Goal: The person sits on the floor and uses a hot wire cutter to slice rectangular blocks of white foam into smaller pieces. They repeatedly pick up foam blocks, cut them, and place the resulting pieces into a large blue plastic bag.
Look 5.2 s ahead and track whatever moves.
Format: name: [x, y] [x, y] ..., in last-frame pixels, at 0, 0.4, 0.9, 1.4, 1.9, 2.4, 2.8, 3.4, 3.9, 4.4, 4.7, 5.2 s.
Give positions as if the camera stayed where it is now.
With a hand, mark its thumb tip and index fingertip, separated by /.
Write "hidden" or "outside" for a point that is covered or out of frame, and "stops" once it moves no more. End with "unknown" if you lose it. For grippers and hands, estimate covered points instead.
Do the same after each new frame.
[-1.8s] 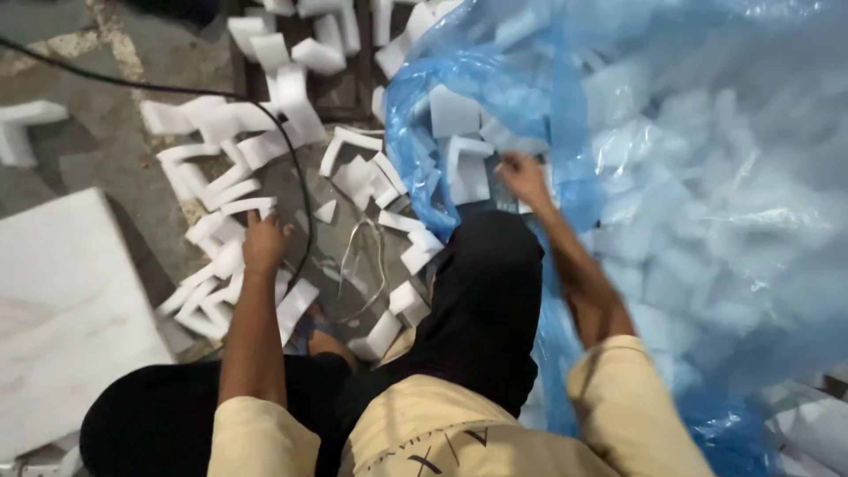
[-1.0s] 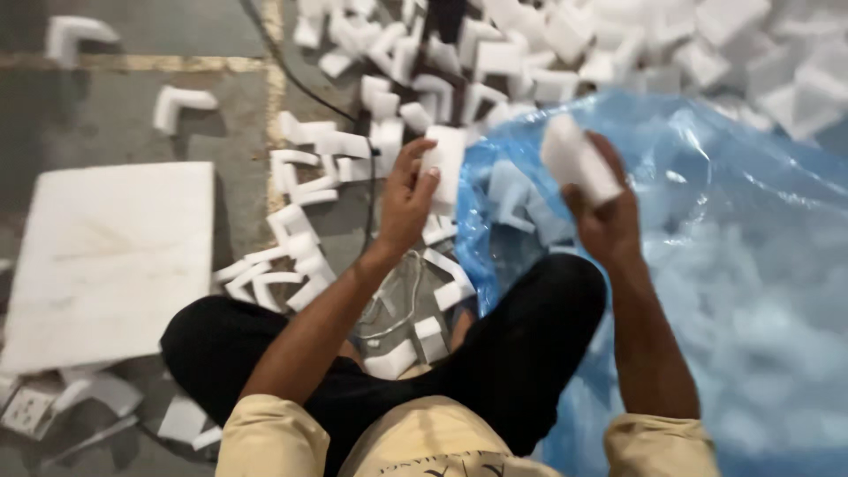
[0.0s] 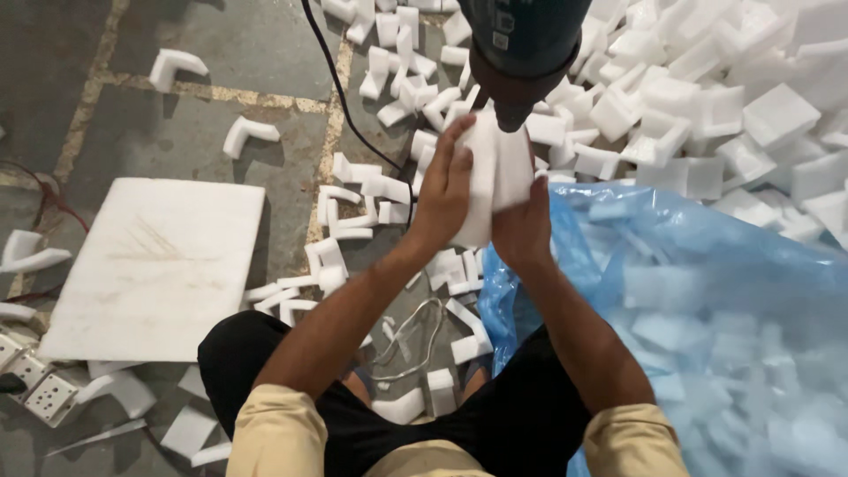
L-shaped white foam piece: [478, 179] [484, 164] [469, 225] [471, 147] [480, 164] [636, 163] hidden hidden hidden hidden hidden hidden
flat white foam square: [513, 168] [509, 154] [498, 213] [499, 152] [503, 158] [654, 162] hidden hidden hidden hidden hidden hidden
L-shaped white foam piece: [341, 308] [341, 308] [341, 308] [341, 308] [341, 308] [341, 308] [355, 313] [444, 271] [478, 230] [479, 209] [486, 160] [474, 199]
flat white foam square: hidden hidden hidden hidden hidden [529, 243] [548, 250] [545, 234] [508, 221] [514, 179] [519, 138] [498, 191]
left hand: [464, 151]/[470, 120] [472, 146]/[472, 111] [470, 237]/[459, 180] [461, 109]/[456, 77] [478, 152]/[466, 115] [373, 273]/[364, 266] [356, 321]/[349, 308] [431, 274]/[439, 258] [462, 211]/[476, 186] [462, 176]/[475, 150] [464, 107]/[478, 84] [464, 184]/[479, 157]
right hand: [541, 174]/[503, 150] [517, 170]/[518, 126] [481, 256]/[513, 177] [529, 142]/[485, 130] [485, 195]/[522, 138] [678, 191]/[680, 186] [554, 238]/[551, 236] [552, 230]/[561, 212] [535, 185]/[537, 169] [536, 203]/[529, 161] [537, 139]/[508, 121] [489, 234]/[519, 163]

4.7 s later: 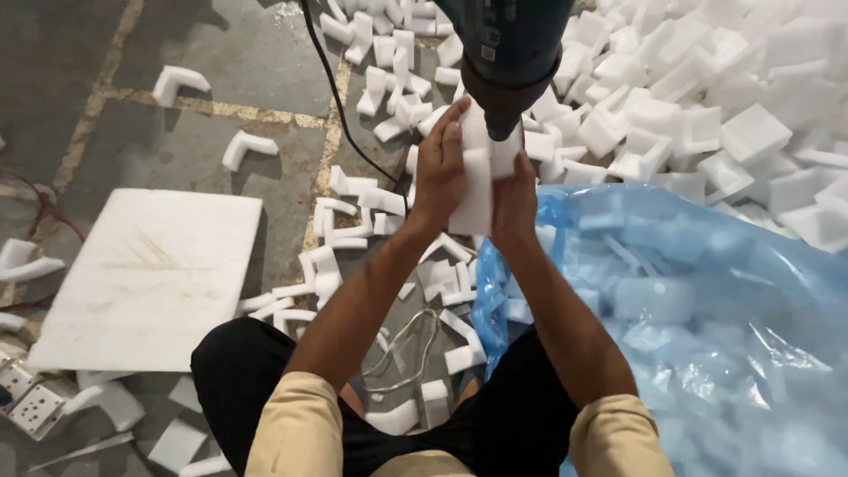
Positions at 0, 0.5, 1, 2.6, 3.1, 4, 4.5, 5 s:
L-shaped white foam piece: [473, 172] [462, 208] [463, 218] hidden hidden hidden hidden hidden
flat white foam square: [505, 152] [483, 201] [484, 213] hidden hidden hidden hidden hidden
L-shaped white foam piece: [327, 284] [327, 284] [327, 284] [328, 259] [337, 274] [456, 220] [443, 207] [462, 167]
flat white foam square: hidden hidden hidden hidden hidden [593, 243] [484, 206] [505, 154]
left hand: [453, 122]/[466, 101] [453, 196]/[467, 169] [469, 210]/[457, 171] [360, 289]/[341, 262] [354, 294]/[325, 264] [438, 234]/[444, 206] [445, 219]/[444, 181] [450, 138]/[463, 103]
right hand: [523, 154]/[496, 137] [477, 244]/[505, 177] [494, 234]/[500, 183] [575, 229]/[564, 229] [685, 247]/[677, 245] [625, 239]/[613, 209] [495, 220]/[500, 181] [527, 159]/[498, 138]

